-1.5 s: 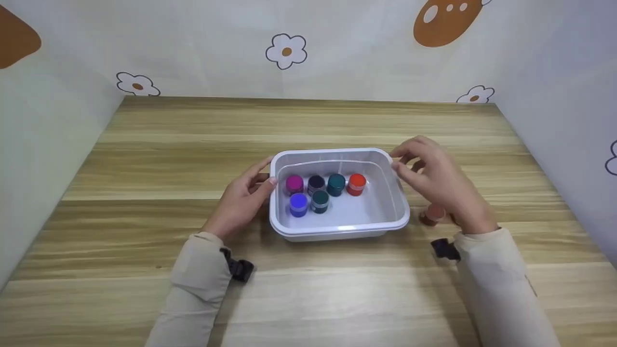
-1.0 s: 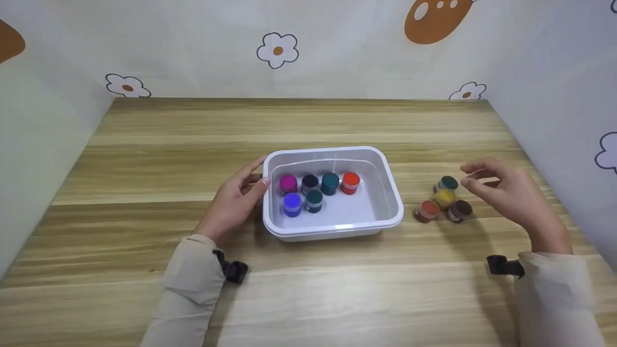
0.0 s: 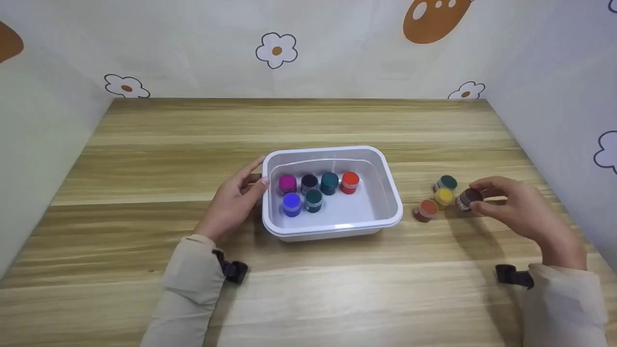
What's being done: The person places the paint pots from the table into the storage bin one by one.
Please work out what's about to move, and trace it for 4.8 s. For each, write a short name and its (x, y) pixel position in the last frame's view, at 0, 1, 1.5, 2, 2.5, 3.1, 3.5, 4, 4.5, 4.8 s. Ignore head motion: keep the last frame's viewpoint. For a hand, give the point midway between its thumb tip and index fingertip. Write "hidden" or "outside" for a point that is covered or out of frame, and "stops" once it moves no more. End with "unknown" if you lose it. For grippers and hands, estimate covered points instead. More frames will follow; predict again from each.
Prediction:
dark brown paint pot: (468, 200) (349, 183) (336, 195) stops
right hand: (466, 200) (346, 188) (330, 198) (327, 201) (327, 198) (388, 164) (438, 165) (444, 185) stops

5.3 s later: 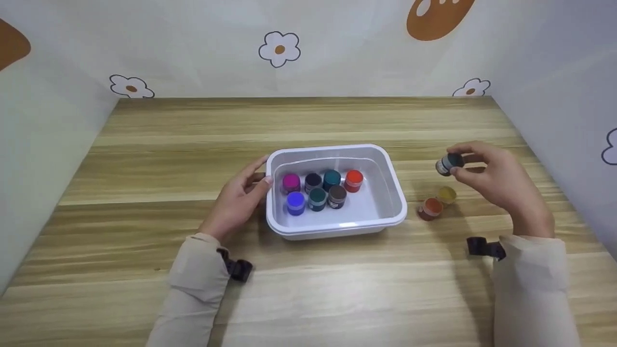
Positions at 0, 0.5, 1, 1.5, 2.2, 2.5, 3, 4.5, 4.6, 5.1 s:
dark green paint pot: (449, 164) (386, 173) (359, 187) (354, 193) stops
yellow paint pot: (445, 197) (445, 197) (445, 197) (445, 197) (445, 197) (445, 197) (445, 197) (445, 193) (447, 191) (428, 175)
right hand: (444, 165) (382, 176) (355, 190) (350, 195) (356, 181) (388, 165) (441, 181) (441, 195) (443, 192) (424, 177)

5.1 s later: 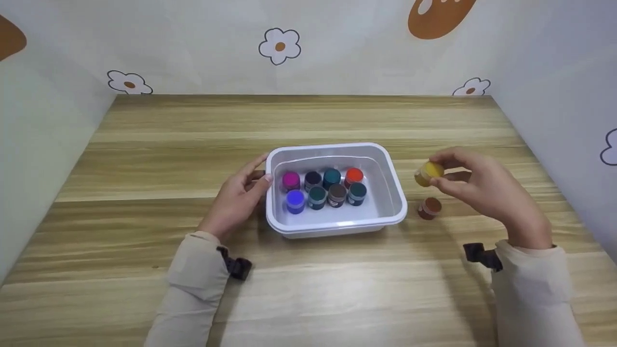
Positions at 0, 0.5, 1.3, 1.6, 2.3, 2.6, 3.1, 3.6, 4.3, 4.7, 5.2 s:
yellow paint pot: (429, 173) (346, 190) (298, 211) stops
rust orange paint pot: (430, 207) (430, 207) (430, 207) (430, 207) (430, 207) (430, 207) (430, 207) (430, 207) (428, 207) (428, 207) (436, 193)
right hand: (425, 176) (345, 194) (291, 215) (290, 217) (292, 220) (294, 214) (332, 187) (413, 180) (425, 206) (424, 209) (431, 194)

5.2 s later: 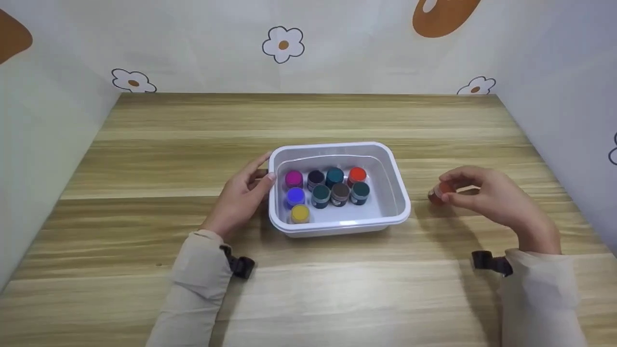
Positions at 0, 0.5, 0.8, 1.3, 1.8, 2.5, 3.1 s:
rust orange paint pot: (440, 193) (419, 176) (378, 184) (333, 202) (326, 207) stops
right hand: (435, 194) (414, 180) (373, 189) (326, 206) (319, 214) stops

